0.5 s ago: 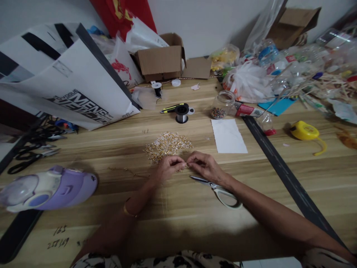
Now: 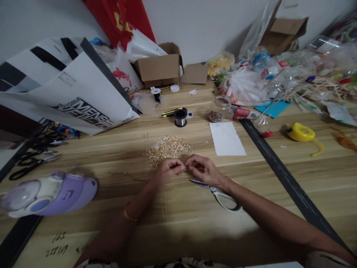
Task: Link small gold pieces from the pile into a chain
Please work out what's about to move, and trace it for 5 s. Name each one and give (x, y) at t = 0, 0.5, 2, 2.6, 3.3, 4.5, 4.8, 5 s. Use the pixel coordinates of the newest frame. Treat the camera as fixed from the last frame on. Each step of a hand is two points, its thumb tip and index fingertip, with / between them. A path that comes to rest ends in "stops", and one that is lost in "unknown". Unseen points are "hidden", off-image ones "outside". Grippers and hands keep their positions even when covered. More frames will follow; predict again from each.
white-handled scissors: (216, 192) (216, 192) (216, 192) (216, 192) (215, 191) (201, 182) stops
right hand: (188, 169)/(187, 168) (188, 171)/(186, 172) (190, 169)/(190, 173) (190, 164)/(190, 167) (221, 200)/(210, 184) (197, 201)/(194, 176) (198, 194)/(192, 175) (200, 193)/(192, 174)

